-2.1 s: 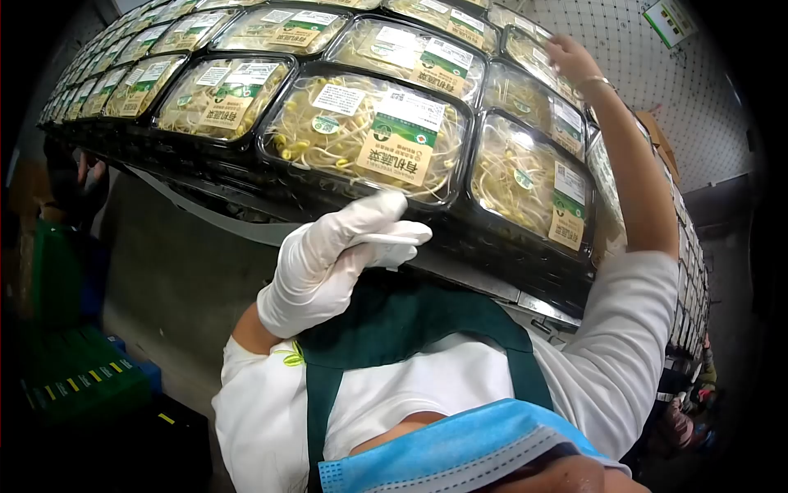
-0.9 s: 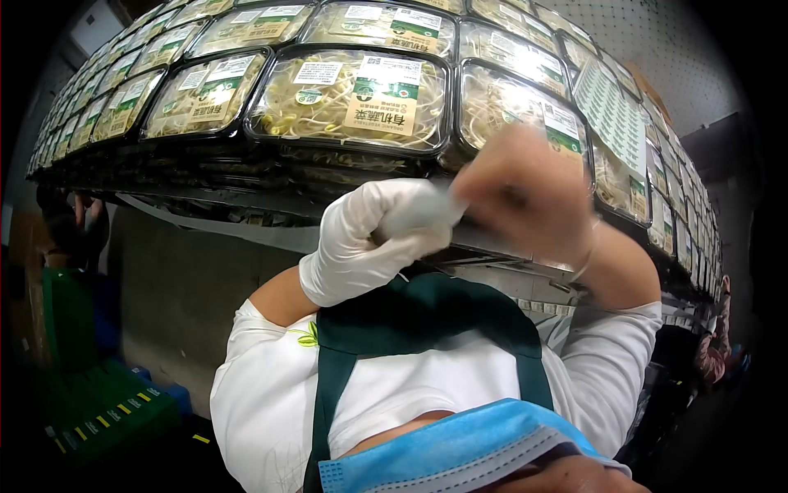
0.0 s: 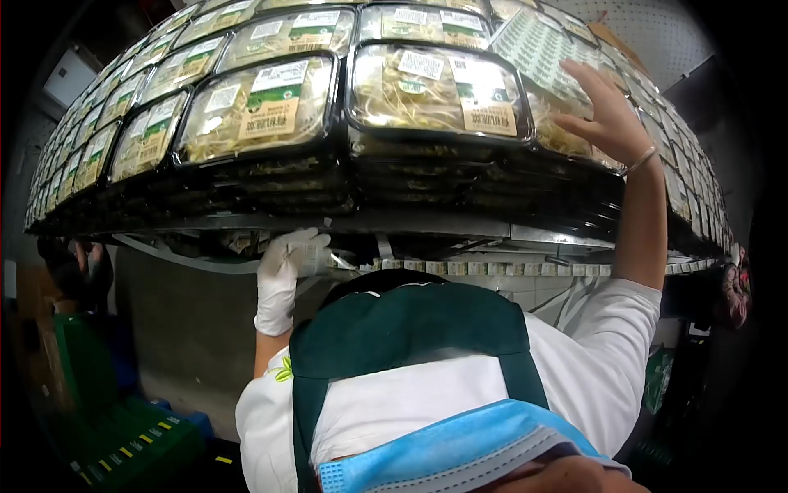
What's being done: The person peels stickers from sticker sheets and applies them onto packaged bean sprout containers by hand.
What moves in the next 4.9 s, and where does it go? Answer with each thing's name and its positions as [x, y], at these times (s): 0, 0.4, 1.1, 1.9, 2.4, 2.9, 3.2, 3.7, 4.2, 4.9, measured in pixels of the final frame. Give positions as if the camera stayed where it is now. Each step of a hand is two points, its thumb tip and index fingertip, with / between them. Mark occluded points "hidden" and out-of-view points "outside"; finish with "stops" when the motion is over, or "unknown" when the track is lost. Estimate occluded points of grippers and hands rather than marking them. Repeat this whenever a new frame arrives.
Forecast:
short folded white label strip: [315, 258] [265, 250] [260, 239] hidden hidden hidden hidden hidden hidden hidden
long white label strip: hidden [364, 250] [364, 250] [381, 241] [485, 303] outside [558, 480] [633, 282] [654, 209] [526, 301]
sheet of round green stickers: [539, 52] [539, 52] [539, 52] [539, 52] [539, 52] [539, 52] [539, 52] [679, 171] [694, 203] [694, 203]
left hand: [302, 248]/[308, 232] [271, 246]/[264, 231] [256, 222]/[245, 230] [381, 248]/[372, 249] [484, 335]/[483, 332] outside outside [618, 264]/[615, 255] [670, 234]/[666, 225] [439, 294]/[412, 285]
right hand: [563, 101]/[566, 62] [681, 158]/[683, 152] [629, 243]/[632, 238] [494, 302]/[492, 300] [464, 307]/[465, 283] [537, 345]/[538, 342] [560, 344]/[566, 342] [709, 219]/[710, 216] [651, 265]/[690, 247] [589, 276]/[587, 276]

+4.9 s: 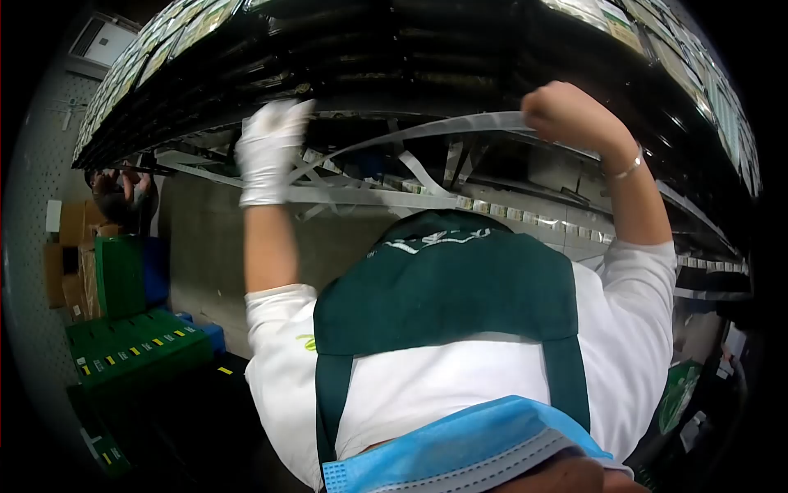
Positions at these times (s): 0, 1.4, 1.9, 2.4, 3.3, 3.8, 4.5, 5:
long white label strip: [425, 128] [502, 100] [410, 71] [393, 82] [404, 52] [423, 42] [385, 34] [392, 10]
left hand: [311, 109]/[299, 110] [500, 112]/[501, 81] [411, 79]/[426, 56] [377, 70]/[382, 62] [387, 34]/[392, 28] [395, 22]/[398, 16] [371, 23]/[377, 9] outside
right hand: [536, 119]/[538, 122] [535, 61]/[534, 61] [409, 42]/[401, 16] outside [401, 27]/[400, 12] [414, 5]/outside outside outside

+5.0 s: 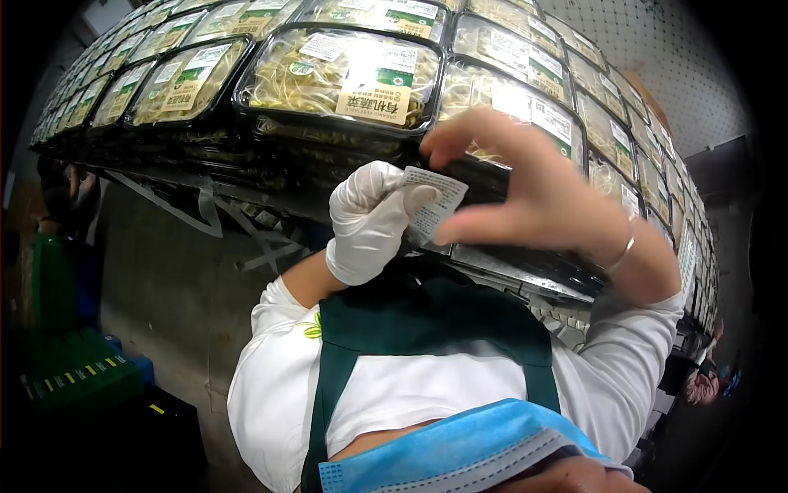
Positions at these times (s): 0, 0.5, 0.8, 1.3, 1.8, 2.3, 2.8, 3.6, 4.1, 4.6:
long white label strip: [431, 201] [394, 181] [401, 186] [371, 159] [346, 193] [490, 141] [431, 200] [555, 223] [567, 235] [586, 259]
left hand: [417, 188]/[420, 196] [392, 187]/[398, 186] [394, 179]/[405, 139] [374, 157]/[379, 148] [355, 202]/[347, 168] [490, 163]/[494, 152] [422, 206]/[425, 205] [560, 211]/[565, 190] [557, 228]/[575, 203] [586, 258]/[594, 244]
right hand: [449, 215]/[436, 152] [493, 2]/[500, 0] outside/[510, 1] outside outside [523, 116]/[525, 98] [562, 27]/[566, 25] [602, 54]/[606, 57] [598, 70]/[594, 70] [608, 112]/[611, 115]

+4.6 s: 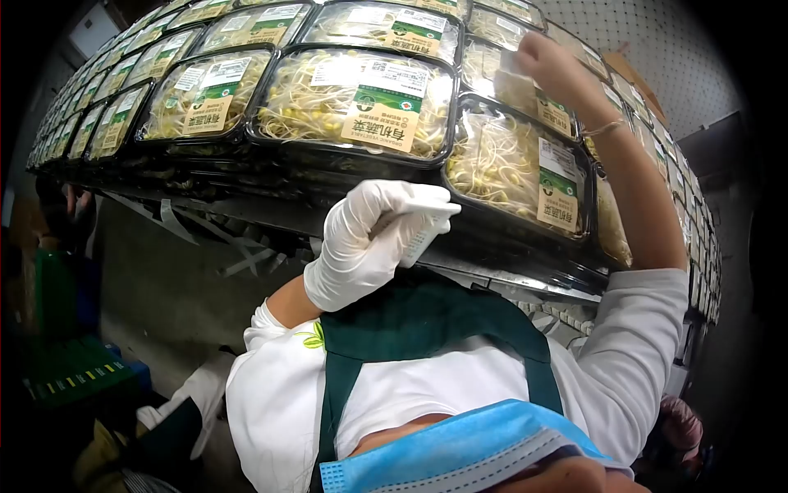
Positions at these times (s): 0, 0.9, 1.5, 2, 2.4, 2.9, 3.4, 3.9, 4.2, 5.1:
long white label strip: [424, 229] [400, 315] [544, 324] [591, 312] [586, 289] [577, 283] [533, 258] [555, 263] [519, 251] [534, 260]
left hand: [430, 229]/[428, 206] [400, 304]/[410, 298] [552, 318]/[552, 314] [594, 299]/[603, 288] [593, 281]/[597, 271] [576, 278]/[577, 273] [533, 263]/[542, 252] [544, 259]/[547, 254] [516, 249]/[507, 246] [528, 242]/[523, 235]
right hand: [509, 55]/[521, 59] [493, 134]/[511, 133] [607, 276]/[609, 269] [630, 211]/[630, 205] [629, 131]/[627, 127] [615, 192]/[601, 176] [583, 63]/[588, 62] [589, 67]/[586, 65] [600, 80]/[606, 83] [562, 256]/[559, 221]

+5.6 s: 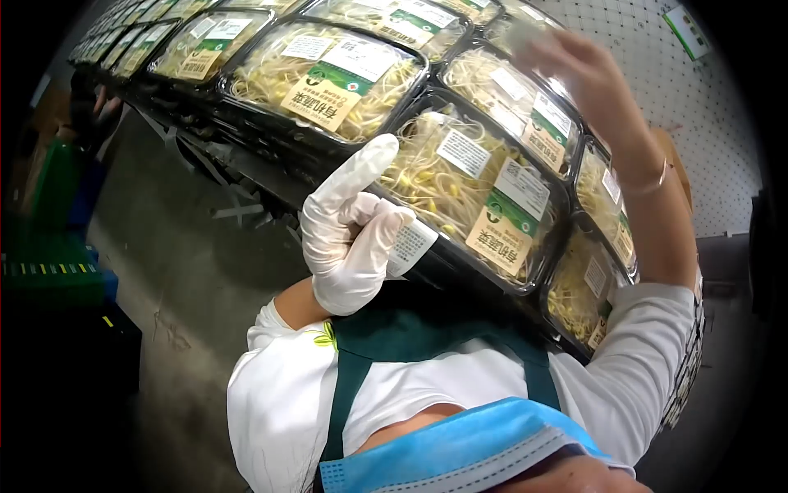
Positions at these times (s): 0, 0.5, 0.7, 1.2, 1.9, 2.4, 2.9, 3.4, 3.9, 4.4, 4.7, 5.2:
long white label strip: [410, 245] [385, 230] [378, 227] hidden hidden [450, 470] [581, 412] [593, 417] [579, 394] [585, 412] [577, 394] [582, 413]
sheet of round green stickers: [655, 284] [655, 284] [655, 284] [655, 284] [655, 284] [655, 284] [672, 351] [680, 353] stops
left hand: [402, 218]/[385, 159] [368, 203]/[350, 168] [360, 202]/[340, 167] [388, 373]/[392, 361] outside [447, 467]/[460, 461] [584, 406]/[596, 392] [593, 416]/[589, 416] [572, 394]/[586, 392] [591, 400]/[590, 396] [580, 390]/[589, 387] [583, 396]/[588, 391]
right hand: [545, 39]/[529, 34] [615, 69]/[627, 66] [603, 75]/[609, 64] [505, 119]/[495, 103] [493, 271]/[487, 228] [623, 380]/[630, 371] [681, 399]/[686, 394] [602, 441]/[625, 422] [638, 343]/[639, 342] [606, 406]/[617, 403] [658, 270]/[660, 267] [612, 404]/[616, 404]

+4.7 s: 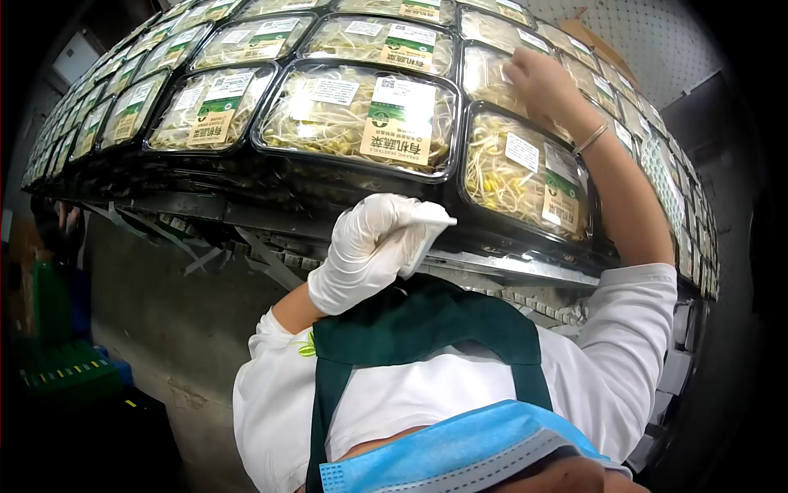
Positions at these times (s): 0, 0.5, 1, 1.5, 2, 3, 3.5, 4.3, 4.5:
long white label strip: [424, 238] [424, 255] [383, 238] [383, 196] [338, 214] [497, 239] [564, 247] [559, 279] [552, 280]
left hand: [429, 233]/[438, 220] [424, 233]/[421, 220] [387, 238]/[396, 217] [383, 194]/[376, 177] [345, 225]/[339, 203] [503, 248]/[496, 246] [560, 250]/[562, 240] [549, 274]/[566, 240] [548, 270]/[556, 243]
right hand: [504, 62]/[517, 63] [466, 214]/[461, 204] [502, 27]/[514, 26] [432, 31]/[426, 20] outside [554, 33]/[555, 27] [592, 230]/[588, 205] [588, 68]/[590, 63] [589, 66]/[583, 54]

